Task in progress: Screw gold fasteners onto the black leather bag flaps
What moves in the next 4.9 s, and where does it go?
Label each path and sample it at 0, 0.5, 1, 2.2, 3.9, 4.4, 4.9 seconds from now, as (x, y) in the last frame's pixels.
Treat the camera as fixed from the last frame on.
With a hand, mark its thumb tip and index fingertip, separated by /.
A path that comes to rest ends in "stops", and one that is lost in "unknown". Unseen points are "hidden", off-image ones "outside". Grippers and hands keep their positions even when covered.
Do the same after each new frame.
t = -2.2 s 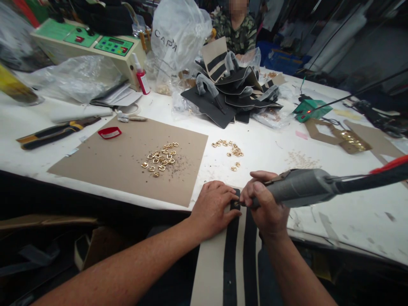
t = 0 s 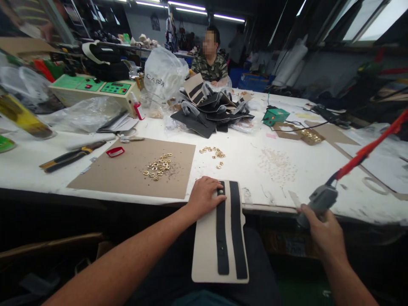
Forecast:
black leather flap with striped beige lining: (221, 233) (215, 236) (197, 220) (196, 229) (231, 229) (244, 255) (238, 268)
gold ring fastener: hidden hidden hidden (201, 195) (233, 214) (242, 235) (235, 250)
left hand: (225, 198)/(223, 189) (223, 197)/(223, 190) (174, 229)/(195, 210) (184, 216)/(195, 213) (242, 250)/(235, 219) (244, 267)/(231, 239) (221, 247)/(218, 215)
right hand: (303, 205)/(307, 206) (235, 252)/(224, 236) (217, 213)/(215, 212) (202, 197)/(202, 201) (235, 251)/(237, 216) (256, 257)/(248, 235) (252, 268)/(240, 251)

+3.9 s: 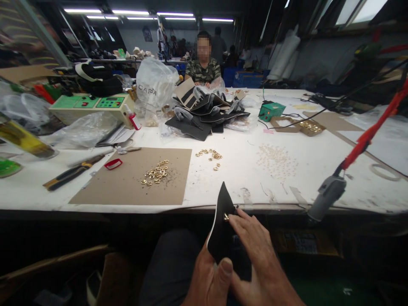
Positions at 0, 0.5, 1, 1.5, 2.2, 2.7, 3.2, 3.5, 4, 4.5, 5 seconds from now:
black leather flap with striped beige lining: (224, 234) (235, 262) (230, 276) (236, 268) (235, 230) (236, 235) (234, 232) (232, 227) stops
gold ring fastener: (226, 218) (233, 241) (227, 257) (231, 252) hidden hidden hidden hidden hidden hidden hidden
left hand: (231, 258)/(229, 223) (234, 275)/(223, 245) (214, 254)/(206, 223) (227, 260)/(233, 255) (222, 195)/(223, 190) (220, 191)/(219, 175) (225, 197)/(226, 189) stops
right hand: (231, 256)/(230, 220) (249, 262)/(238, 240) (246, 274)/(231, 258) (241, 266)/(232, 250) (229, 195)/(230, 201) (229, 195)/(230, 197) (248, 184)/(248, 185) (275, 178)/(273, 175) (272, 178)/(269, 177) (277, 177)/(275, 177) (273, 178)/(272, 179)

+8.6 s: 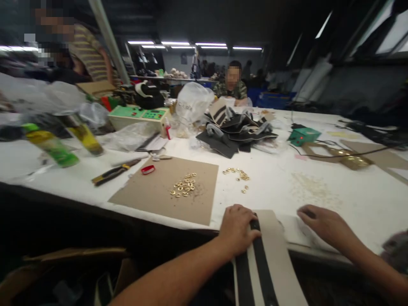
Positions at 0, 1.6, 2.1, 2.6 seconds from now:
grey electric screwdriver: (397, 247) hidden hidden (351, 215)
black leather flap with striped beige lining: (265, 263) (266, 229) (267, 244) (268, 262)
left hand: (264, 236)/(262, 222) (268, 244)/(260, 226) unknown

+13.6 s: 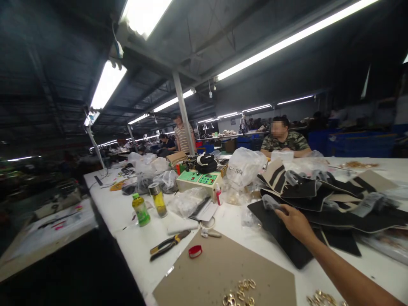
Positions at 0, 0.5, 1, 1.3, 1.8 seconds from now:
black leather flap with plastic-wrapped handle: (282, 228) outside hidden hidden hidden

